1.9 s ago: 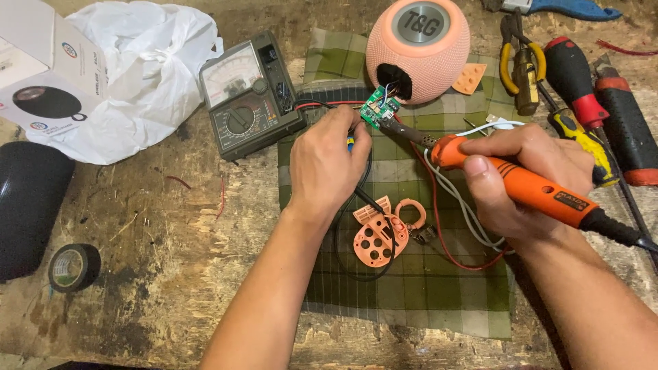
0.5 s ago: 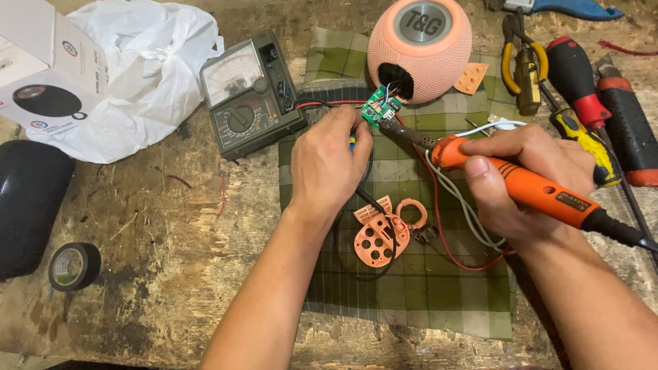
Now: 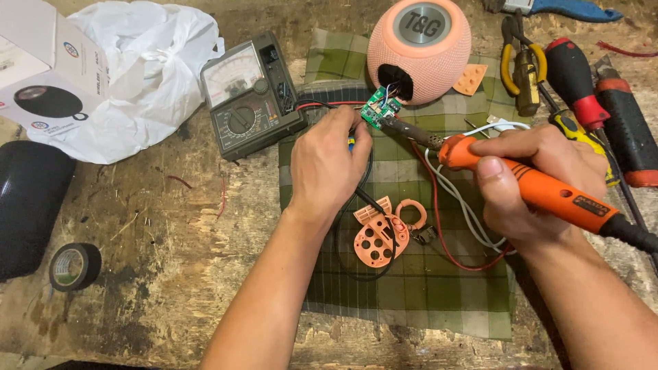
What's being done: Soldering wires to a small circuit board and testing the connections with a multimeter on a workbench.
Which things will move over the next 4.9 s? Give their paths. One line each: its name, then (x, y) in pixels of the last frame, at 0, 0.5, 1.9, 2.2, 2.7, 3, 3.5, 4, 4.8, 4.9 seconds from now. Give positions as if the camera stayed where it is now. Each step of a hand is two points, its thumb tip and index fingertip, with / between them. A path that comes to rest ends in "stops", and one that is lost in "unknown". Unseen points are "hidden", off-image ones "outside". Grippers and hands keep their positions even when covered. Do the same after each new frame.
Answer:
orange soldering iron: (526, 182) (566, 174) outside outside outside hidden hidden hidden hidden hidden
blue and yellow solder spool: (352, 142) (344, 139) (334, 144) (335, 147) (339, 149) (333, 144) (322, 134) (232, 167) (213, 197) (213, 197)
red multimeter probe: hidden (453, 150) (453, 150) (453, 150) (453, 150) (453, 150) (598, 62) outside (512, 147) (469, 146)
black multimeter probe: (368, 199) (368, 199) (368, 199) (368, 199) (368, 199) (368, 199) (368, 199) (368, 199) (271, 204) (286, 153)
left hand: (358, 126)/(354, 131) (352, 120)/(350, 123) (324, 111)/(321, 114) (325, 113)/(323, 108) (325, 120)/(319, 125) (333, 116)/(316, 119) (334, 141)/(317, 114) (242, 162)/(224, 158) (288, 171)/(298, 147) (312, 126)/(310, 86)
right hand: (491, 158)/(482, 144) (541, 155)/(520, 140) unknown

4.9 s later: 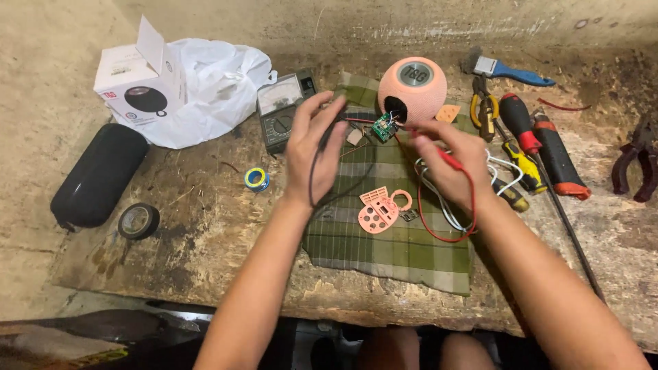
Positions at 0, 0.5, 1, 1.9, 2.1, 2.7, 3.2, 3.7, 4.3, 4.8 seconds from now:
red multimeter probe: (445, 157) (410, 161) (409, 159) (412, 157) (412, 156) (413, 156) (418, 155) (417, 153) (413, 154) (420, 154)
black multimeter probe: (328, 134) (364, 138) (361, 134) (361, 135) (360, 134) stops
left hand: (343, 122)/(344, 99) (377, 139)/(381, 129) (369, 132)/(374, 127) (370, 132)/(375, 129) (370, 131)/(374, 130) stops
right hand: (417, 140)/(409, 128) (390, 151)/(387, 139) (391, 150)/(384, 141) (391, 147)/(385, 139) (391, 146)/(385, 138) (391, 145)/(386, 137) (394, 143)/(387, 137) (391, 143)/(385, 136) (386, 143)/(381, 135) (394, 142)/(388, 135)

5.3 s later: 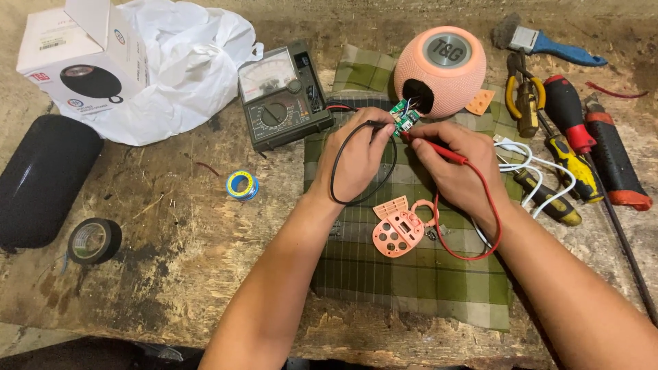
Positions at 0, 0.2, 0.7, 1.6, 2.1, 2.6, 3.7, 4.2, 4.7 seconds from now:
red multimeter probe: (444, 152) (443, 152) (442, 152) (469, 167) (322, 114) (380, 132) stops
black multimeter probe: (376, 124) (376, 125) (376, 124) (418, 169) (582, 94) (465, 148) (441, 146) (435, 143) (434, 142)
left hand: (387, 125)/(390, 123) (388, 125)/(393, 122) (389, 124)/(393, 122) (435, 168)/(433, 128) (350, 108)/(354, 100) (401, 130)/(404, 117) (393, 132)/(397, 123) stops
right hand: (417, 141)/(411, 133) (415, 142)/(409, 133) (417, 141)/(409, 132) (451, 144)/(456, 131) (559, 91)/(512, 99) (429, 138)/(427, 127) (416, 141)/(412, 134) (416, 138)/(409, 129) (413, 138)/(407, 129)

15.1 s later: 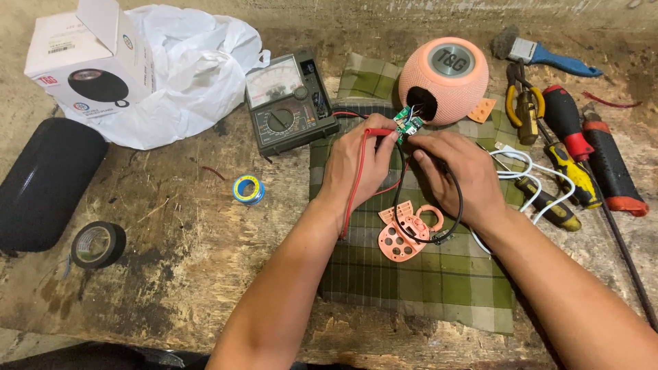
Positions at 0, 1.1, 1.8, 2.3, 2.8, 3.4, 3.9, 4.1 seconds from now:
black multimeter probe: (435, 158) (435, 158) (436, 159) (436, 159) (432, 163) (428, 162) (426, 167) (456, 159)
left hand: (393, 136)/(394, 131) (392, 133)/(394, 127) (393, 135)/(396, 129) (394, 134)/(396, 130) (394, 134)/(396, 130) (392, 136)/(395, 131) (391, 134)/(394, 130) (386, 121)/(394, 105)
right hand: (416, 150)/(407, 141) (417, 150)/(408, 141) (416, 150)/(407, 141) (417, 150)/(406, 141) (413, 153)/(404, 144) (412, 152)/(403, 144) (411, 157)/(404, 149) (437, 151)/(427, 141)

